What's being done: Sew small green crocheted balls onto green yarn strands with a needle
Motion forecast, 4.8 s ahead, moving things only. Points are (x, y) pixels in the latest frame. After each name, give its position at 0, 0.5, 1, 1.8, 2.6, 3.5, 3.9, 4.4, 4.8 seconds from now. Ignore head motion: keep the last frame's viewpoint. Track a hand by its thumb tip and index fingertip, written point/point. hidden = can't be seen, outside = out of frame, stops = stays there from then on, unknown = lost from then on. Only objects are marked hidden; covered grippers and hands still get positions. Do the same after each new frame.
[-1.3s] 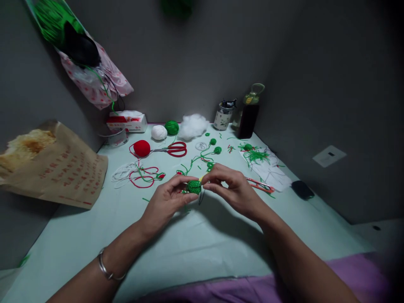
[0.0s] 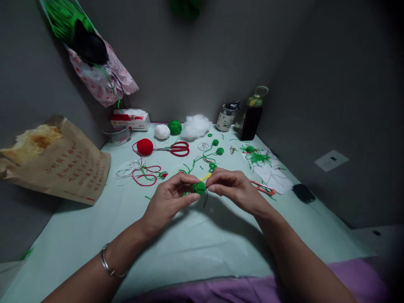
green crocheted ball: (199, 189) (195, 188) (197, 201) (192, 193) (195, 190) (196, 193) (197, 195) (195, 194) (185, 196)
needle with dark thread: (206, 188) (199, 187) (238, 155) (246, 152) hidden hidden hidden (220, 174) (202, 184)
orange thread snips: (263, 188) (263, 188) (263, 188) (263, 188) (222, 178) (208, 189) (207, 192) (244, 211) (244, 211)
left hand: (200, 195)/(198, 184) (201, 196)/(196, 187) (200, 196)/(202, 192) (193, 182)/(199, 185) (197, 192)/(200, 176) (200, 195)/(203, 177) (201, 201)/(205, 179) (199, 200)/(203, 179) (189, 201)/(200, 185)
right hand: (208, 187)/(206, 190) (202, 190)/(199, 191) (241, 150)/(244, 154) (250, 155)/(248, 152) (223, 175)/(218, 185) (205, 191)/(211, 199) (203, 193)/(209, 202) (221, 174)/(218, 177) (205, 186)/(202, 190)

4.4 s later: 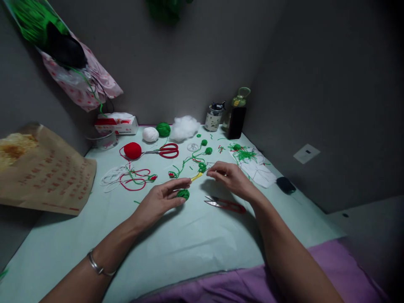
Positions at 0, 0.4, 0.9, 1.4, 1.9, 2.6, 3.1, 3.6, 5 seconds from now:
green crocheted ball: (183, 194) (175, 197) hidden hidden hidden hidden (154, 194) stops
needle with dark thread: (208, 173) (190, 184) (185, 185) (182, 185) (184, 189) (184, 188) (205, 172) (232, 151) (195, 187)
left hand: (187, 200)/(191, 179) (177, 201)/(188, 185) (179, 186)/(183, 185) (179, 179)/(179, 189) (180, 191)/(184, 194) (184, 188)/(178, 191) (161, 170)/(152, 171) (172, 179)/(169, 177) (189, 198)/(186, 195)
right hand: (209, 173)/(207, 176) (193, 186)/(191, 190) (190, 187)/(189, 193) (186, 188)/(186, 195) (187, 190)/(188, 196) (187, 189)/(188, 198) (207, 171)/(207, 177) (234, 153)/(236, 153) unknown

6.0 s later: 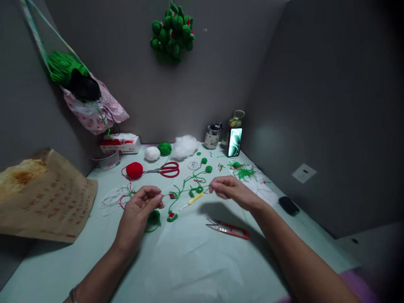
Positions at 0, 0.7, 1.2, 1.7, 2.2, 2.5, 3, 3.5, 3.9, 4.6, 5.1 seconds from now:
green crocheted ball: (208, 169) (208, 169) (205, 171) (177, 201) (175, 200) (177, 202) (182, 207) (184, 207) (184, 209) stops
needle with dark thread: (207, 188) (225, 169) (210, 182) (188, 205) (183, 211) (184, 211) (186, 212) (189, 209) stops
left hand: (164, 194)/(160, 192) (190, 219)/(188, 215) (185, 210)/(184, 208) (174, 199)/(175, 199) (171, 197)/(173, 199) (174, 199)/(174, 200) (177, 201)/(179, 198) (177, 202)/(179, 198) (183, 213)/(183, 203) stops
right hand: (211, 184)/(210, 194) (224, 161)/(227, 167) (204, 173)/(210, 175) (187, 201)/(191, 208) (185, 214)/(186, 223) (186, 213)/(187, 223) (186, 215)/(188, 219) (188, 211)/(188, 213) stops

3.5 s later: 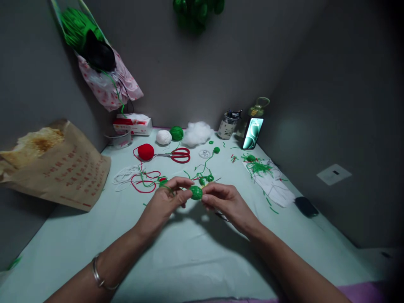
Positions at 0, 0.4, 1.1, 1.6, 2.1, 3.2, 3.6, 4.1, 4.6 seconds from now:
green crocheted ball: (196, 193) (196, 195) (198, 198) (198, 197) (199, 201) (196, 196) (196, 197) (197, 197) (199, 201)
left hand: (191, 187)/(192, 184) (197, 198)/(197, 189) (196, 199)/(199, 191) (196, 199)/(197, 191) (198, 203)/(200, 194) (196, 198)/(197, 190) (195, 198)/(195, 191) (197, 199)/(198, 194) (201, 204)/(201, 199)

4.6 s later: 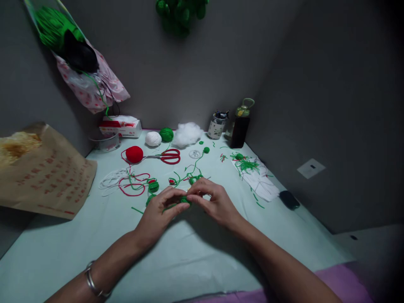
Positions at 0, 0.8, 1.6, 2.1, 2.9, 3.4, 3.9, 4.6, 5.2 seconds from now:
green crocheted ball: (185, 200) (184, 204) (189, 202) (174, 187) (176, 189) (175, 191) (176, 193) (178, 193) (186, 201)
needle with dark thread: (188, 198) (238, 163) (238, 160) (214, 232) (183, 199) (182, 199) (182, 200) (184, 200) (190, 195)
left hand: (189, 203)/(189, 198) (185, 195)/(191, 197) (190, 208)/(191, 198) (179, 190)/(174, 181) (179, 193)/(176, 183) (181, 195)/(174, 188) (181, 195)/(174, 188) (182, 196)/(177, 189) (190, 206)/(193, 199)
right hand: (188, 196)/(187, 199) (239, 157)/(248, 161) (244, 156)/(248, 154) (237, 268)/(236, 284) (184, 203)/(185, 208) (181, 201)/(182, 206) (182, 201)/(182, 206) (181, 201)/(185, 202) (193, 189)/(194, 194)

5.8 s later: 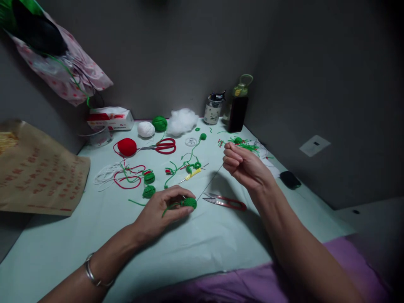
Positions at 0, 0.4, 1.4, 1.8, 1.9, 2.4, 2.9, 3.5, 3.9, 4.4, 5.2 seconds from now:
green crocheted ball: (189, 204) (185, 191) (175, 182) (176, 186) (177, 188) (175, 181) (180, 186) (176, 180) (175, 181) (175, 183) (185, 195)
needle with dark thread: (225, 147) (224, 140) (182, 184) (184, 186) (184, 186) (200, 165) (217, 164) (184, 184) (183, 186) (182, 187) (223, 152)
left hand: (192, 208)/(196, 200) (186, 196)/(187, 187) (178, 185)/(172, 180) (181, 191)/(173, 185) (181, 191)/(173, 186) (177, 184)/(174, 176) (181, 188)/(184, 180) (176, 182)/(177, 175) (177, 185)/(175, 177) (178, 186)/(173, 180) (189, 200)/(189, 192)
right hand: (226, 141)/(234, 150) (225, 146)/(225, 149) (185, 184)/(183, 187) (188, 188)/(186, 191) (190, 190)/(187, 192) (202, 167)/(203, 170) (222, 165)/(222, 170) (191, 186)/(190, 193) (189, 187)/(188, 193) (183, 186)/(185, 190) (225, 148)/(225, 154)

